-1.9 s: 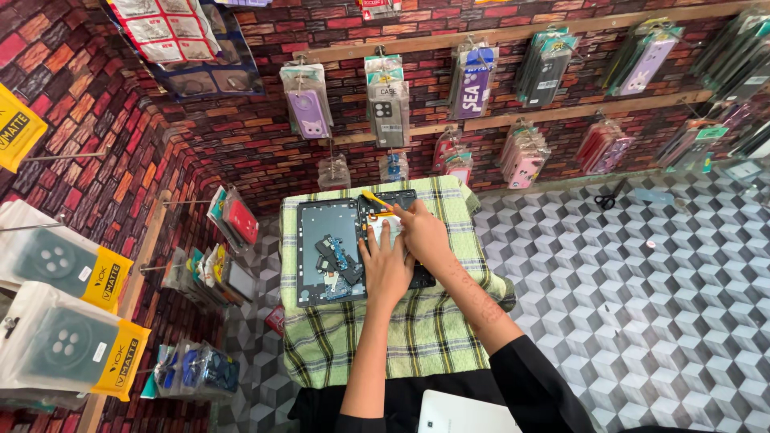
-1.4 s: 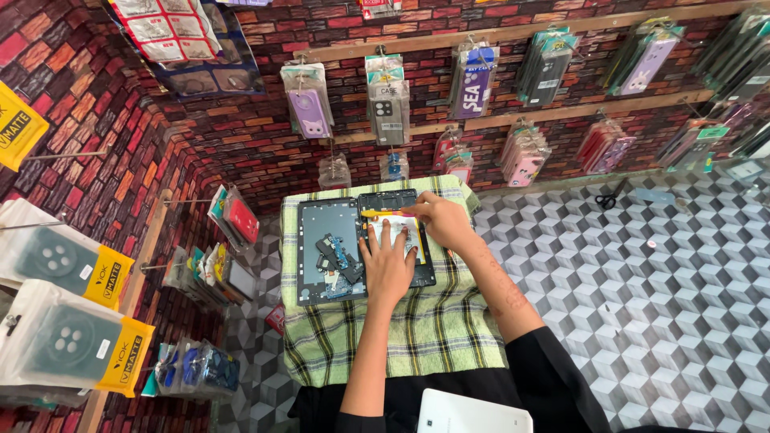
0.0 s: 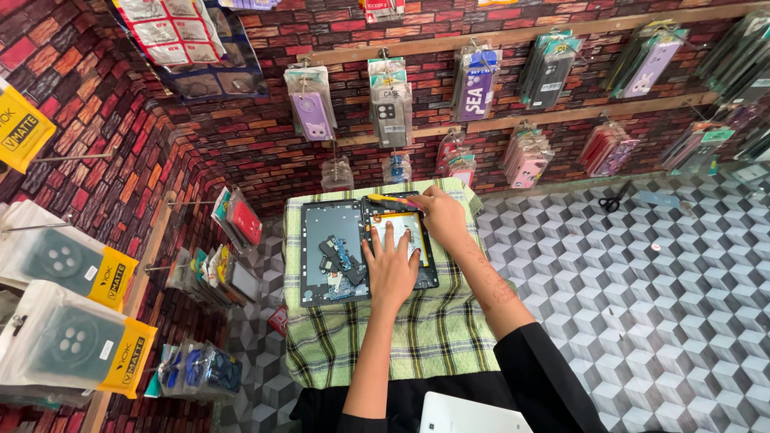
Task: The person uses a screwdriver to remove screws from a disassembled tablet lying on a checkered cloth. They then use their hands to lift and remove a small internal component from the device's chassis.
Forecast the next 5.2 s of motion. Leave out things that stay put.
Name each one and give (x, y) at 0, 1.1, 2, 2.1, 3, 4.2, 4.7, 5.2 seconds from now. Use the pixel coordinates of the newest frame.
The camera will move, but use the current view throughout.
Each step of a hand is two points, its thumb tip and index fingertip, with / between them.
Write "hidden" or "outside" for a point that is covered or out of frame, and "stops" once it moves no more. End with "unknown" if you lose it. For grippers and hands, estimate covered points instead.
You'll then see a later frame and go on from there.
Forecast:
yellow and pink toothbrush: (396, 201) (402, 213) (422, 202) (425, 208) (426, 202) (417, 213) (426, 209) (433, 215)
right hand: (423, 208)/(409, 199) (429, 216)/(416, 210) (452, 218)/(437, 203) (455, 221)/(440, 209) (441, 229)/(440, 207) (441, 242)/(430, 215) (449, 237)/(438, 211) (455, 239)/(443, 222)

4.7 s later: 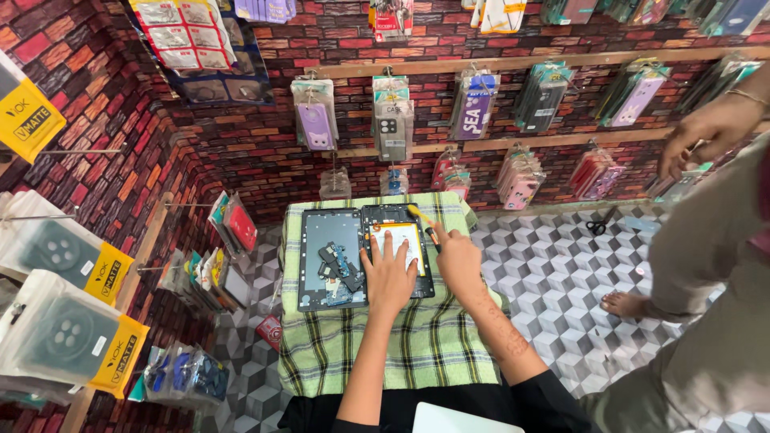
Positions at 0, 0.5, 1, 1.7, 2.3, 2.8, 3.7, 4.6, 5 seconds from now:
yellow and pink toothbrush: (426, 220) (432, 226) (444, 271) (454, 273) (446, 285) (410, 292) (406, 296) (407, 299) (436, 290)
right hand: (447, 248)/(437, 222) (452, 250)/(442, 233) (471, 301)/(457, 278) (483, 293)/(467, 273) (482, 298)/(462, 283) (449, 312)/(423, 290) (442, 314)/(418, 294) (449, 309)/(420, 295) (480, 297)/(450, 286)

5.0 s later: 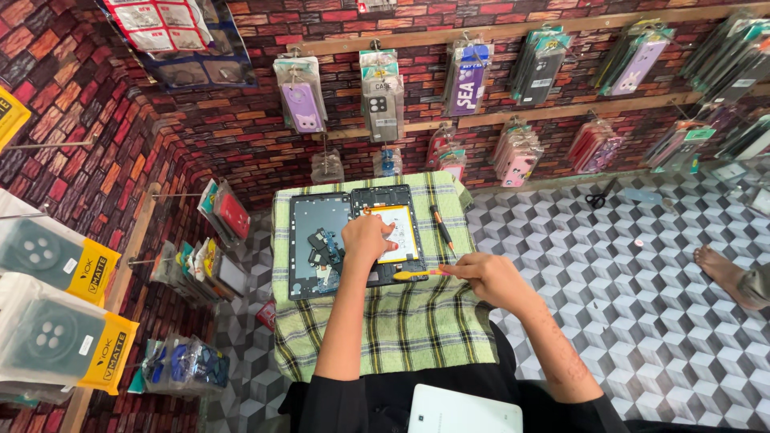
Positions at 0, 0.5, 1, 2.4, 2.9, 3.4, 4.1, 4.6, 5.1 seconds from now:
yellow and pink toothbrush: (426, 273) (406, 270) (408, 276) (470, 234) (440, 241) (441, 232) stops
black plastic speaker module: (319, 247) (319, 247) (319, 247) (319, 247) (319, 247) (319, 247) (319, 247) (319, 247) (337, 245)
left hand: (397, 248)/(392, 229) (396, 248)/(393, 226) (396, 248)/(393, 226) (397, 248)/(394, 227) (397, 249)/(395, 227) (395, 242)/(394, 225) (360, 277)/(311, 272) (343, 284)/(308, 271) (315, 276)/(300, 261)
right hand: (471, 278)/(440, 268) (442, 286)/(413, 268) (455, 286)/(423, 272) (501, 252)/(486, 234) (448, 265)/(449, 254) (429, 285)/(437, 252) stops

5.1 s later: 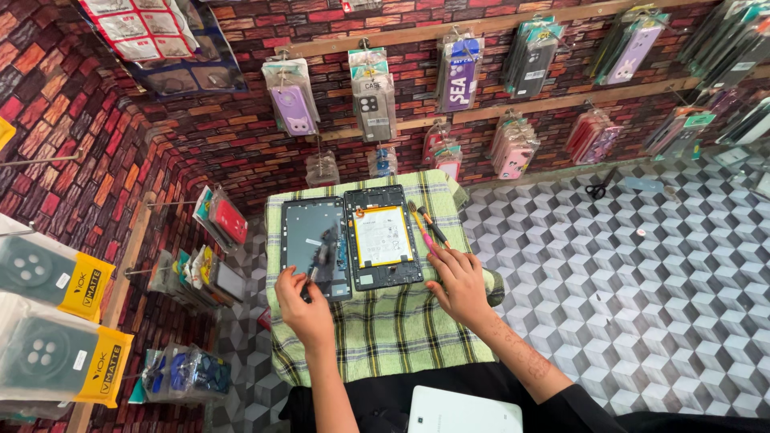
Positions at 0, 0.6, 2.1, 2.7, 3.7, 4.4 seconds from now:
blue circuit board: (325, 256) (300, 252) (435, 257) (435, 242) (439, 236) (414, 227)
black plastic speaker module: (330, 248) (353, 258) (322, 239) (317, 229) stops
left hand: (308, 281)/(292, 266) (293, 281)/(279, 276) (345, 266)/(334, 258) (365, 252)/(341, 234) stops
right hand: (427, 282)/(430, 255) (428, 282)/(432, 256) (462, 254)/(458, 246) (468, 252)/(458, 244) (454, 264)/(459, 229) (429, 235)/(419, 215)

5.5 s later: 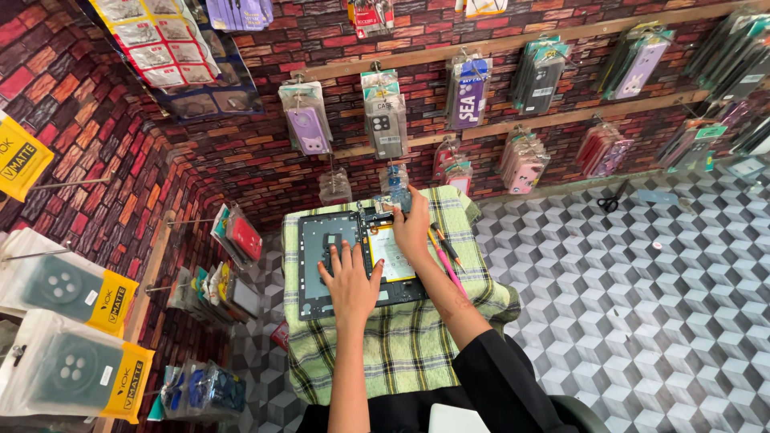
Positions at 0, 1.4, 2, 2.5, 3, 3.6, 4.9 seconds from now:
blue circuit board: (393, 201) (378, 214) (379, 215) (383, 214) (390, 209) (393, 205) (387, 211)
right hand: (398, 207)/(410, 185) (388, 215)/(389, 202) (400, 218)/(392, 205) (402, 212)/(400, 205) (409, 206)/(411, 197) (414, 205)/(416, 195) (408, 218)/(403, 199)

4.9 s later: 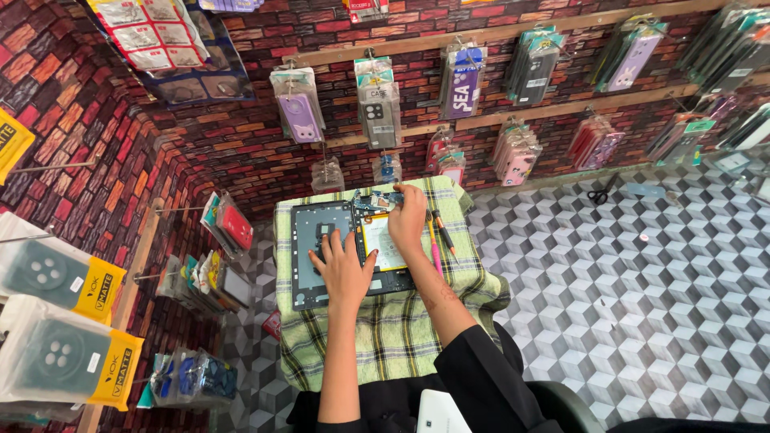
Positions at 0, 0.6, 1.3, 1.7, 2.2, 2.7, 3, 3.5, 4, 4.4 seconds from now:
left hand: (375, 253)/(350, 236) (366, 219)/(358, 200) (366, 221)/(364, 209) (365, 223)/(366, 210) (366, 224)/(368, 212) (365, 225)/(369, 213) (366, 224)/(369, 213) (366, 224)/(369, 213) (360, 229)/(373, 212) (362, 229)/(374, 213)
right hand: (401, 208)/(396, 188) (401, 212)/(396, 190) (404, 209)/(398, 192) (401, 206)/(399, 192) (388, 208)/(382, 193) (388, 211)/(382, 195) (389, 212)/(382, 194) (386, 213)/(381, 194) (398, 212)/(384, 204) (398, 214)/(384, 206)

